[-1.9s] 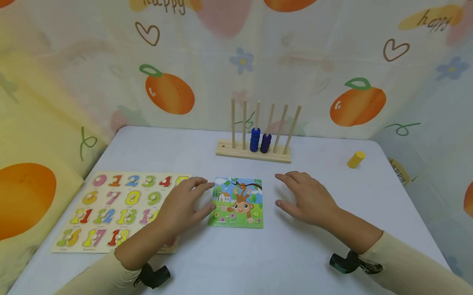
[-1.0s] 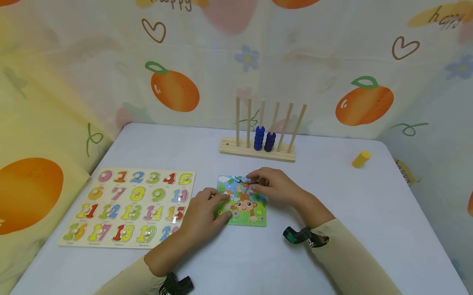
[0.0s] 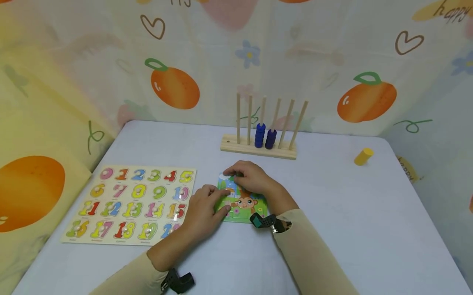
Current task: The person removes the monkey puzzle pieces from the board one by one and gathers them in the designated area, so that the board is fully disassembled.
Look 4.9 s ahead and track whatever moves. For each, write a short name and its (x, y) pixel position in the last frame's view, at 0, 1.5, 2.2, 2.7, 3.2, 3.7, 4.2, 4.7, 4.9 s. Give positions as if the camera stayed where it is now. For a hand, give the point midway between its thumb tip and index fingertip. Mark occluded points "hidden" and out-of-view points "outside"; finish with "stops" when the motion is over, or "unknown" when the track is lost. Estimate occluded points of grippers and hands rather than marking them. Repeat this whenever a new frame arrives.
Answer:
sky and tree corner puzzle piece: (228, 182) (228, 182) (229, 179) (234, 177) (253, 170) (272, 178) (280, 181) stops
left hand: (226, 199) (227, 200) (227, 199) (227, 199) (227, 200) (234, 202) stops
right hand: (226, 175) (228, 177) (224, 175) (229, 168) (248, 161) (267, 169) (274, 175) stops

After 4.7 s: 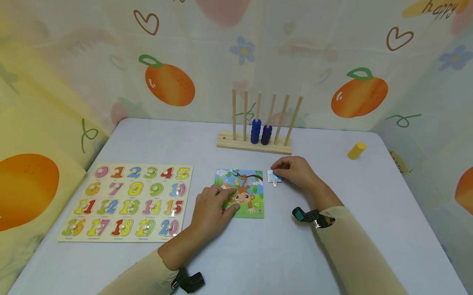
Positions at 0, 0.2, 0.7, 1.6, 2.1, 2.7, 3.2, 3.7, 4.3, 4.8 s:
right hand: (268, 170) (268, 170) (268, 170) (249, 161) (229, 169) (231, 179) (234, 180) stops

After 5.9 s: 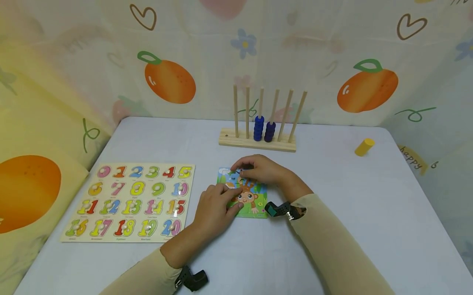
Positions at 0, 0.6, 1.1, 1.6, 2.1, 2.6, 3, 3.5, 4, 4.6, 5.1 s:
branch and monkey tail puzzle piece: (239, 175) (245, 171) (262, 172) (279, 171) (293, 175) (295, 176) stops
left hand: (238, 196) (238, 196) (239, 196) (239, 196) (239, 196) (239, 196) (239, 196) (238, 197) (238, 199) (248, 199) (251, 200)
right hand: (231, 172) (237, 164) (251, 164) (270, 167) (286, 171) (287, 172) (288, 172) (290, 172) (291, 172) (288, 168) (278, 163)

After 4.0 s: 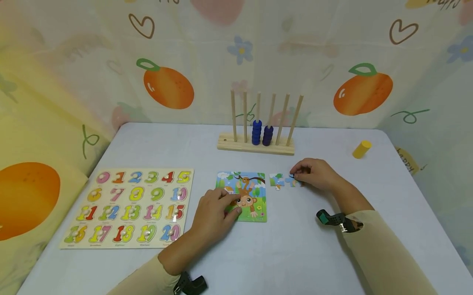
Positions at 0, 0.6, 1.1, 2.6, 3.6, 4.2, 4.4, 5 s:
branch tip corner puzzle piece: (256, 181) (256, 181) (256, 181) (256, 181) (254, 181) (254, 180) (255, 177) (279, 178)
left hand: (237, 203) (247, 202) stops
right hand: (289, 175) (286, 171) (276, 166) (248, 187) (247, 183) (244, 176) (247, 173) (268, 171)

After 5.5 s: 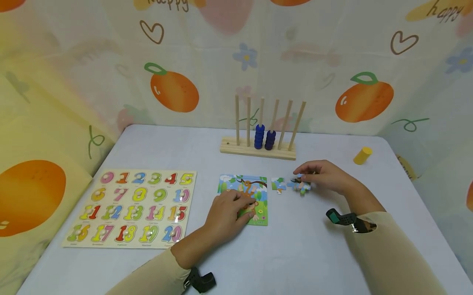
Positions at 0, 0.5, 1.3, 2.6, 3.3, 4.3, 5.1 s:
branch tip corner puzzle piece: (302, 184) (316, 186) stops
left hand: (250, 207) (251, 206) (251, 206) (229, 211) (222, 214) stops
right hand: (293, 176) (306, 180) (308, 180) (304, 173) (267, 173) (226, 190) (225, 194)

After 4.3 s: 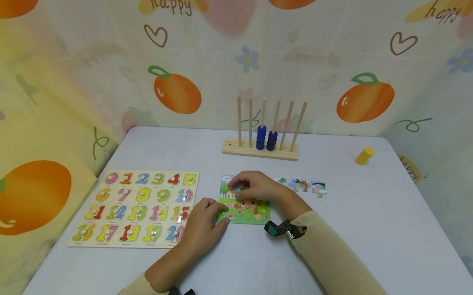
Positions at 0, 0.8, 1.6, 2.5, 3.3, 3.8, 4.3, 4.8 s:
house and grass puzzle piece: (229, 197) (229, 197) (229, 197) (231, 195) (231, 193) (236, 189) (256, 191) (277, 199)
right hand: (228, 190) (227, 194) (227, 195) (230, 192) (225, 186) (230, 181) (248, 183) (269, 192)

